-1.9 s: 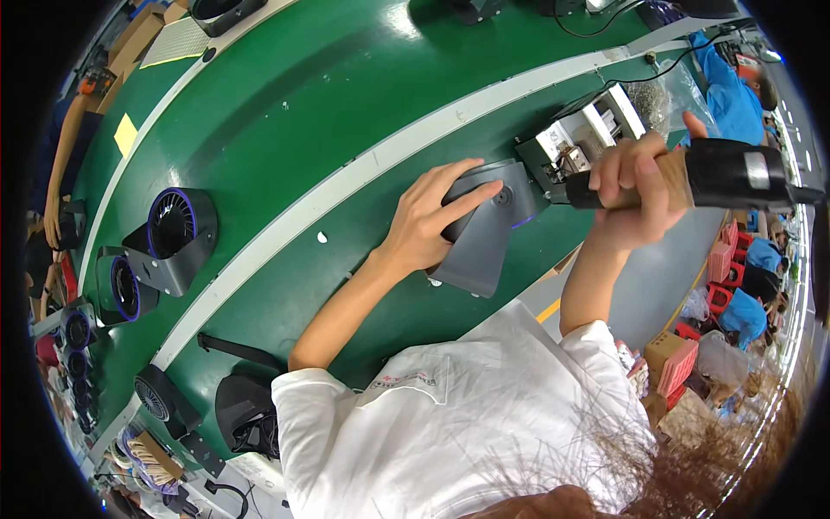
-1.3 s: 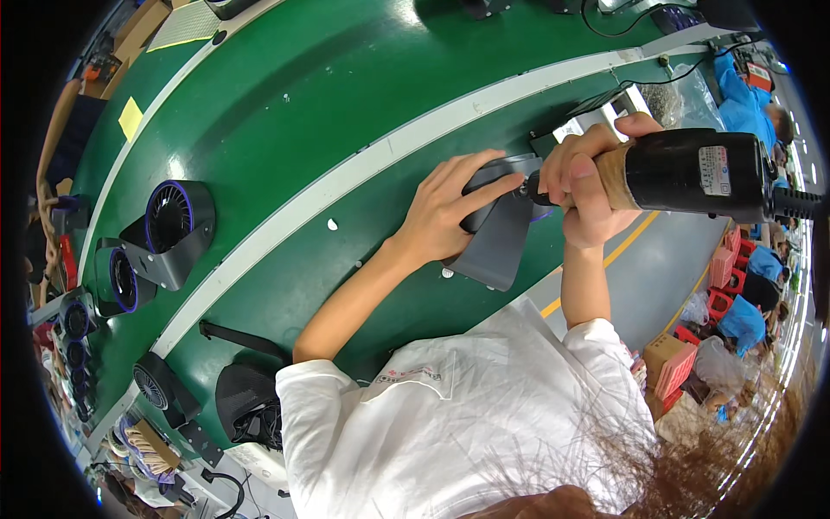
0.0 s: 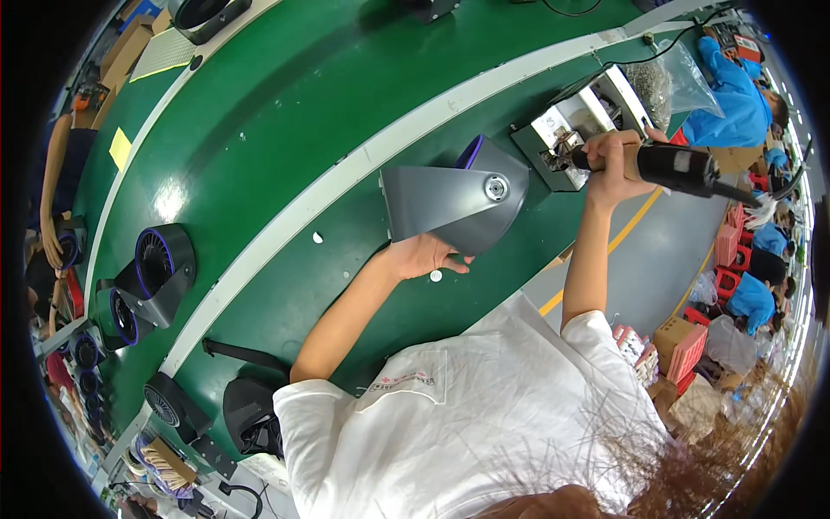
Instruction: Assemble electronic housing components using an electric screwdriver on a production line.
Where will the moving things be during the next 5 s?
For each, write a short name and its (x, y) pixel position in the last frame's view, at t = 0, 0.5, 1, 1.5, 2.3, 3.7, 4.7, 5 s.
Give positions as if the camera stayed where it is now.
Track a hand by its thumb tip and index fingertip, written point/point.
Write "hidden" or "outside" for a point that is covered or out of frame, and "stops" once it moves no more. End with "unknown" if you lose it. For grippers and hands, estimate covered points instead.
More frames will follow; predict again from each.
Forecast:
black electric screwdriver: (659, 165) (673, 140) (627, 128) (636, 153) (583, 176) (627, 155) (629, 137) (625, 156)
gray fan housing with purple ring: (464, 199) (459, 193) (453, 191) (442, 166) (228, 180) stops
gray fan housing with purple ring: (434, 6) (434, 6) (434, 6) (434, 6) outside (526, 182) (482, 199) (483, 202)
left hand: (429, 195)/(475, 223) (431, 190)/(476, 212) (433, 183)/(479, 207) (399, 156)/(443, 162) outside (471, 194)/(500, 163) (480, 195)/(508, 160) (482, 194)/(510, 156)
right hand: (608, 129)/(645, 121) (613, 123)/(650, 74) (541, 131)/(574, 73) (566, 150)/(601, 102) (545, 176)/(571, 150) (579, 120)/(621, 111) (546, 135)/(588, 80) (540, 151)/(584, 95)

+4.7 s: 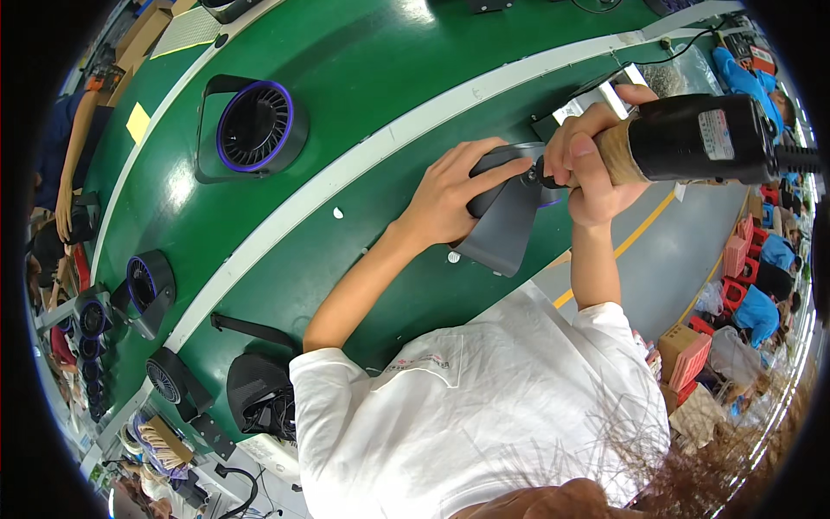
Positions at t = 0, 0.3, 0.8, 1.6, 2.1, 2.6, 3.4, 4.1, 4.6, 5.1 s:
black electric screwdriver: (668, 140) (664, 161) (669, 148) (686, 141) (686, 158) (673, 167) (686, 193) (682, 176) (677, 171) (655, 147)
gray fan housing with purple ring: (506, 205) (508, 209) (508, 201) (497, 198) (490, 196) (493, 198) (333, 76) stops
gray fan housing with purple ring: (488, 5) (488, 5) (488, 5) (488, 5) (488, 5) (488, 5) (488, 5) (429, 6) (497, 192) (511, 208)
left hand: (495, 201)/(528, 163) (498, 200)/(530, 159) (469, 178)/(498, 193) unknown
right hand: (577, 134)/(624, 75) (570, 152)/(620, 91) (623, 118)/(658, 109) (600, 130)/(648, 65) (595, 142)/(643, 76) (576, 156)/(622, 95) (657, 167)/(681, 148) (695, 210)/(673, 127) (687, 209)/(667, 124) (672, 182)/(644, 103)

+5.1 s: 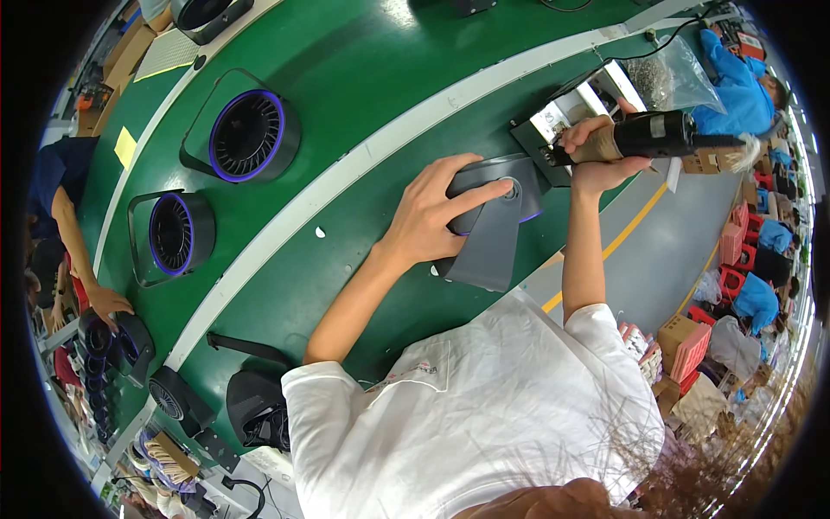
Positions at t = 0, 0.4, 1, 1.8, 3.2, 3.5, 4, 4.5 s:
black electric screwdriver: (633, 138) (689, 163) (649, 166) (642, 160) (647, 167) (641, 184) (668, 157) (666, 186)
gray fan housing with purple ring: (490, 217) (495, 215) (493, 219) (471, 194) (467, 192) (466, 195) (319, 107) (262, 120)
gray fan housing with purple ring: hidden hidden hidden (403, 34) (403, 34) (403, 34) (403, 34) outside
left hand: (479, 220)/(511, 186) (483, 219)/(511, 177) (484, 219)/(515, 175) (441, 191)/(486, 219) (445, 184)/(487, 207) (448, 190)/(488, 214) (291, 96)/(297, 95) outside
right hand: (654, 172)/(618, 93) (731, 232)/(660, 81) (682, 233)/(595, 102) (650, 194)/(628, 113) (689, 227)/(588, 88) (673, 240)/(572, 99) (689, 178)/(655, 113) (661, 181)/(655, 144)

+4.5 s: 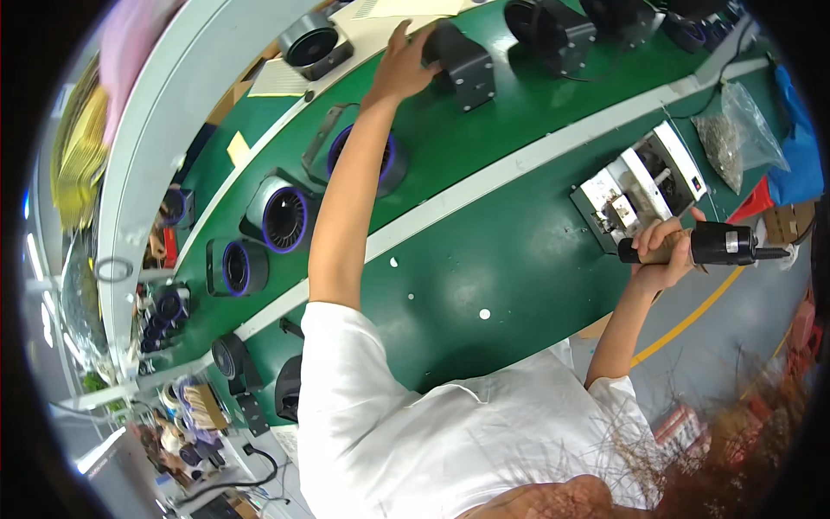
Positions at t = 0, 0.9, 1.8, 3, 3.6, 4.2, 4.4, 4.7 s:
black electric screwdriver: (700, 244) (664, 202) (638, 216) (624, 232) (702, 250) (668, 195) (666, 176) (678, 185)
gray fan housing with purple ring: (460, 65) (483, 214) (524, 269) hidden (523, 255) (526, 237) stops
left hand: (421, 59)/(421, 26) (484, 213)/(483, 172) (524, 270)/(549, 234) unknown
right hand: (692, 238)/(692, 200) (668, 245)/(647, 161) (678, 264)/(591, 140) (667, 294)/(577, 165) (732, 305)/(699, 178) (679, 228)/(658, 155) (693, 206)/(658, 135) (720, 232)/(642, 116)

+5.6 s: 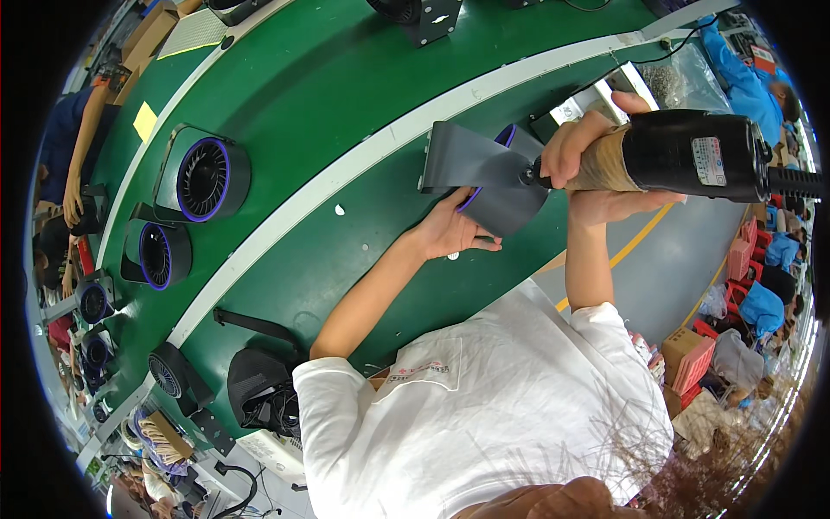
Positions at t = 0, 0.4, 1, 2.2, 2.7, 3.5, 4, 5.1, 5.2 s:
black electric screwdriver: (661, 154) (652, 153) (665, 141) (649, 143) (679, 119) (648, 125) (671, 137) (674, 115) (671, 111)
gray fan housing with purple ring: (489, 178) (490, 174) (388, 101) (301, 88) stops
gray fan housing with purple ring: (423, 18) (423, 18) (423, 18) (442, 38) (519, 174) (519, 175) (513, 170) (507, 146) (507, 145)
left hand: (470, 179)/(504, 205) (472, 181)/(505, 206) (347, 108)/(350, 109) (396, 40)/(385, 4) (497, 190)/(522, 154) (503, 193)/(536, 148) (473, 162)/(498, 175) (471, 159)/(509, 187) (472, 160)/(509, 187)
right hand: (695, 214)/(609, 74) (690, 216)/(603, 82) (694, 170)/(654, 101) (611, 114)/(635, 108) (643, 103)/(657, 71) (580, 120)/(603, 73) (636, 115)/(663, 102) (634, 101)/(649, 70) (625, 101)/(642, 62)

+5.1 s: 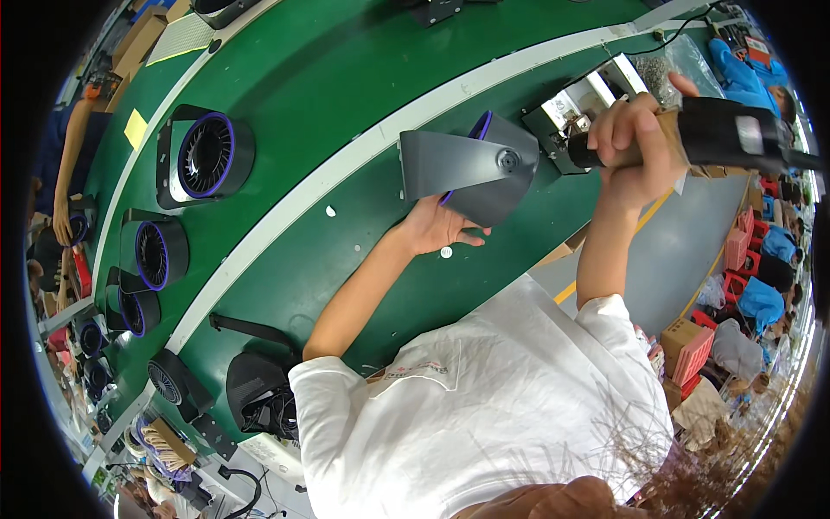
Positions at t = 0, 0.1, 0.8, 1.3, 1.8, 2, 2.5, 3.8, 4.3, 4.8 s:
black electric screwdriver: (694, 135) (692, 137) (641, 118) (653, 145) (665, 158) (673, 150) (631, 111) (669, 141) (639, 121) (669, 96)
gray fan housing with purple ring: (475, 169) (475, 167) (472, 157) (320, 71) stops
gray fan housing with purple ring: (434, 10) (434, 10) (434, 10) (434, 10) outside outside (489, 161) (513, 168) (484, 142) (489, 143)
left hand: (446, 169)/(491, 196) (447, 169)/(491, 195) (446, 161)/(485, 177) (248, 44)/(247, 46) outside outside (467, 156)/(481, 120) (500, 166)/(495, 114) (459, 150)/(500, 174) (465, 145)/(505, 173)
right hand: (641, 114)/(664, 70) (629, 119)/(656, 62) (555, 120)/(580, 73) (647, 142)/(639, 110) (687, 181)/(652, 121) (696, 180)/(656, 109) (660, 141)/(613, 78) (706, 190)/(659, 88) (656, 140)/(623, 81) (710, 138)/(637, 43)

